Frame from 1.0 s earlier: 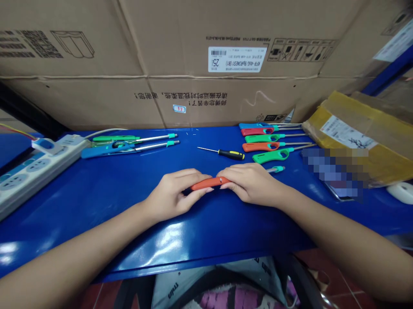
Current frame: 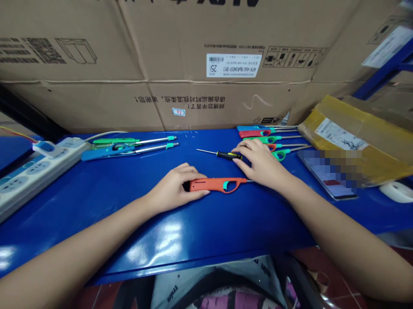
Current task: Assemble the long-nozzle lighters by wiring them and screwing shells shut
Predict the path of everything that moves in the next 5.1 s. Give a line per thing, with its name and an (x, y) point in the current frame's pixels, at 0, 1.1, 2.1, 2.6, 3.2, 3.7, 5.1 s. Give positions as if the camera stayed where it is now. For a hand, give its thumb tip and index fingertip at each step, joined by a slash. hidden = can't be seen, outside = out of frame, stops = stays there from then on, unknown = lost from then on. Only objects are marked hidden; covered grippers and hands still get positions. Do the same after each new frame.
black and yellow screwdriver: (224, 154) (219, 144) (233, 153) (239, 149) (229, 153) (227, 154) (225, 159)
left hand: (208, 192)/(211, 181) (205, 197)/(212, 183) (209, 186)/(209, 173) (204, 176)/(203, 168) (188, 166)/(189, 156) (187, 165)/(187, 155) (186, 161)/(184, 154)
right hand: (234, 160)/(231, 154) (219, 147)/(219, 145) (242, 135)/(238, 144) (255, 133)/(249, 141) (233, 148)/(245, 143) (231, 151)/(242, 146) (221, 164)/(229, 157)

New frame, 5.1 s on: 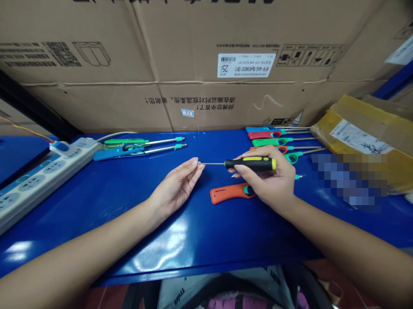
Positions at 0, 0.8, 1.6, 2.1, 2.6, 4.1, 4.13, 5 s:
orange long-nozzle lighter: (239, 191) (241, 190) (238, 190) (239, 191) (239, 192) (233, 196) (232, 196) (237, 195)
black and yellow screwdriver: (240, 163) (267, 155) (245, 173) (245, 174) (246, 175) (221, 174) (221, 175) (230, 176)
left hand: (196, 163)/(194, 155) (215, 192)/(221, 181) (221, 206)/(223, 190) (222, 206)/(224, 190) (221, 205)/(224, 189) (223, 208)/(223, 193) stops
right hand: (235, 168)/(243, 160) (276, 134)/(277, 140) (247, 160)/(252, 161) (245, 162)/(251, 163) (244, 162)/(251, 163) (220, 184)/(203, 151) (217, 186)/(202, 155) (216, 177)/(221, 164)

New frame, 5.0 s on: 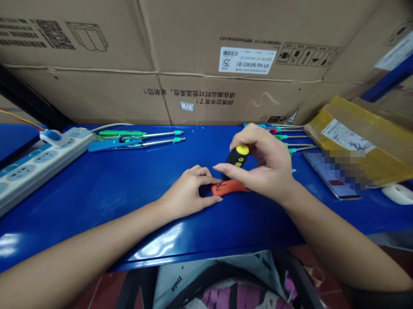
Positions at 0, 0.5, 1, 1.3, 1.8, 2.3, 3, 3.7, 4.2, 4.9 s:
right hand: (219, 166)/(224, 154) (227, 173)/(222, 154) (237, 160)/(217, 142) (232, 166)/(220, 151) (235, 162)/(216, 137) (226, 172)/(220, 153) (223, 175)/(215, 152) (225, 173)/(214, 147) (231, 170)/(208, 148) (231, 172)/(209, 150)

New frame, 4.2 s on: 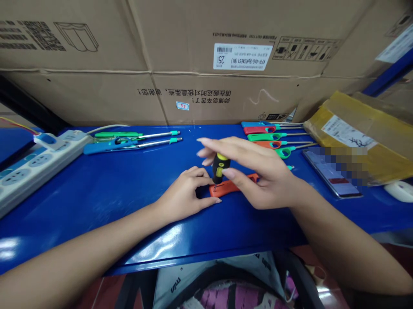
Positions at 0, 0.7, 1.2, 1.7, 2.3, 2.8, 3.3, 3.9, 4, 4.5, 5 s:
orange long-nozzle lighter: (234, 186) (233, 185) (232, 186) (234, 186) (223, 178) (197, 142) (204, 152) (215, 166) (215, 167) (220, 167) (224, 174)
black and yellow screwdriver: (219, 169) (221, 168) (216, 169) (225, 164) (216, 154) (224, 150) stops
left hand: (220, 200)/(217, 190) (220, 199)/(218, 189) (218, 197)/(216, 190) (214, 196)/(215, 186) (210, 183)/(208, 177) (179, 137)/(178, 146) (199, 153)/(188, 166) (212, 168)/(203, 180) (211, 169)/(204, 178) (209, 162)/(204, 187) (212, 177)/(217, 157)
right hand: (223, 172)/(198, 149) (224, 174)/(199, 152) (220, 175)/(201, 158) (223, 167)/(220, 148) (223, 155)/(216, 153) (261, 137)/(253, 137) (258, 150)/(251, 151) (235, 170)/(232, 170) (235, 171)/(232, 171) (238, 172)/(236, 168) (228, 170)/(216, 162)

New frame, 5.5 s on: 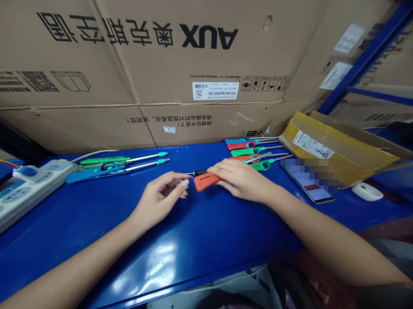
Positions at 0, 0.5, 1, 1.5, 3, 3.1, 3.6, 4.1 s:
orange long-nozzle lighter: (212, 179) (248, 150) (246, 153) (248, 151) stops
blue lighter cover shell half: (88, 174) (74, 178) (73, 177) hidden (181, 220) (179, 223) (198, 215) (207, 203)
blue lighter base shell half: hidden hidden hidden hidden (188, 217) (188, 214) (201, 209) (205, 214)
lighter mechanism with wires and metal nozzle: (123, 169) (130, 168) (129, 170) (130, 188) (205, 215) (207, 215) (212, 207) (209, 212)
green lighter trigger: hidden hidden hidden hidden (194, 212) (189, 214) (219, 207) hidden
left hand: (189, 183)/(191, 178) (126, 171)/(125, 158) (128, 174)/(128, 170) (120, 192)/(124, 192) (187, 232)/(198, 206) (165, 235)/(181, 196) (184, 223)/(191, 210) (197, 199)/(197, 199)
right hand: (215, 183)/(206, 176) (248, 153)/(240, 149) (243, 172)/(246, 161) (246, 174)/(253, 163) (211, 180)/(208, 175) (211, 205)/(212, 195) (223, 230)/(223, 200) (223, 214)/(210, 197)

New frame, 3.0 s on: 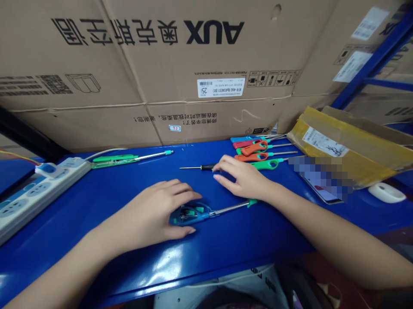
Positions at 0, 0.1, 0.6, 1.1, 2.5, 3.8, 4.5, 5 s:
blue lighter cover shell half: (186, 216) (184, 219) (203, 213) (212, 200) (201, 179) stops
blue lighter base shell half: (194, 214) (194, 211) (206, 207) (210, 212) (210, 204) (208, 199) (214, 213) (213, 213)
lighter mechanism with wires and metal nozzle: (210, 213) (212, 212) (217, 205) (214, 209) (216, 199) (213, 186) (212, 187) (209, 187)
green lighter trigger: (199, 209) (194, 211) (224, 205) hidden (222, 197) (226, 210) (223, 191) (223, 191)
left hand: (193, 228)/(203, 203) (171, 230)/(186, 193) (189, 220)/(196, 207) (202, 196)/(202, 196) (202, 208)/(207, 196) (198, 205)/(199, 205) (203, 223)/(209, 221) (193, 191)/(197, 186)
right hand: (216, 178)/(213, 173) (216, 202)/(217, 193) (228, 228)/(228, 198) (228, 212)/(215, 195) (230, 205)/(239, 202) (236, 206)/(224, 213) (227, 187)/(220, 193) (223, 196)/(221, 191)

